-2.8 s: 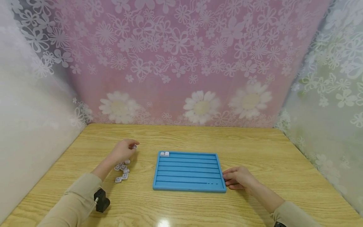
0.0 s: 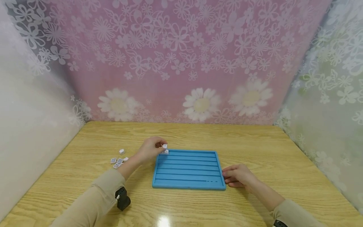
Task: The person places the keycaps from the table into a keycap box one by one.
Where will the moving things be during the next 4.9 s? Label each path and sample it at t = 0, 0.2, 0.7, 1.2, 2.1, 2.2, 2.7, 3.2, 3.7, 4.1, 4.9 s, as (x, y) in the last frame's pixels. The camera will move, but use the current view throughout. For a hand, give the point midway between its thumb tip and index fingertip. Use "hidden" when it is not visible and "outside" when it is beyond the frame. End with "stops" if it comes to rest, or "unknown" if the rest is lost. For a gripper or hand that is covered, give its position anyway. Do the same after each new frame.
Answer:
white keycap: (165, 146) (167, 145) (169, 146) (171, 149) (171, 151) stops
left hand: (170, 146) (172, 146) (175, 147) (177, 150) (176, 152) (176, 152) (176, 152) (176, 152) (176, 151) (164, 144) (138, 152)

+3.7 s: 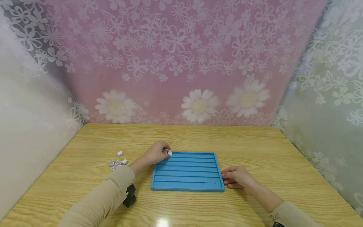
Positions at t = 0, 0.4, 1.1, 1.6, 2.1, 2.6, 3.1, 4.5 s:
white keycap: (124, 161) (124, 161) (124, 161) (124, 161) (125, 162) (128, 157) (134, 152) (155, 150)
left hand: (174, 152) (162, 145) (136, 154) (132, 162) (133, 162) (135, 156) (141, 151) (161, 150)

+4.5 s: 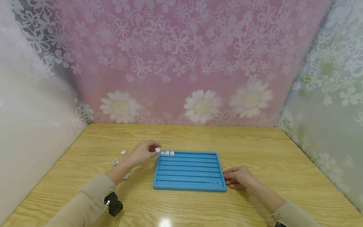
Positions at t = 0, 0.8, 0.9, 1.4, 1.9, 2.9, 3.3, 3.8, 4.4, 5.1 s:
white keycap: (158, 149) (166, 148) (167, 148) (172, 150) (176, 149) (177, 154) stops
left hand: (164, 150) (171, 148) (172, 149) (178, 150) (182, 149) (182, 155) stops

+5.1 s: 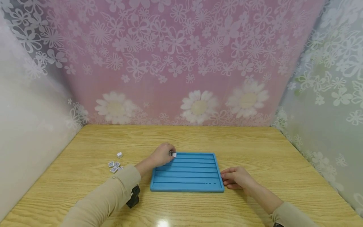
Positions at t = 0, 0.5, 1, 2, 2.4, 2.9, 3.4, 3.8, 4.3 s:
left hand: (179, 155) (178, 154) (178, 155) (175, 152) (160, 147) (136, 147) (126, 154) (125, 155) (128, 152)

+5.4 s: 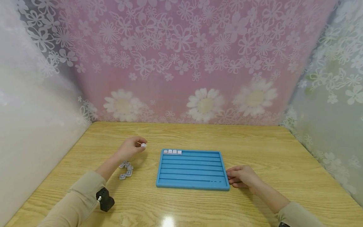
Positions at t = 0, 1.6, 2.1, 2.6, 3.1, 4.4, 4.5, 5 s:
white keycap: (143, 146) (171, 156) (176, 157) (178, 154) (182, 149) (186, 150) stops
left hand: (150, 144) (178, 156) (184, 159) (184, 154) (187, 150) (191, 151) stops

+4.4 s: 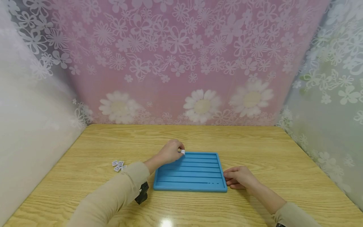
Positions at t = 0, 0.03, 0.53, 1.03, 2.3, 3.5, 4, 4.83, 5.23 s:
white keycap: (123, 167) (123, 167) (123, 167) (123, 167) (123, 167) (123, 167) (123, 167) (123, 167) (130, 161)
left hand: (188, 152) (188, 153) (187, 154) (186, 155) (186, 154) (140, 155) (131, 165) (131, 168) (137, 162)

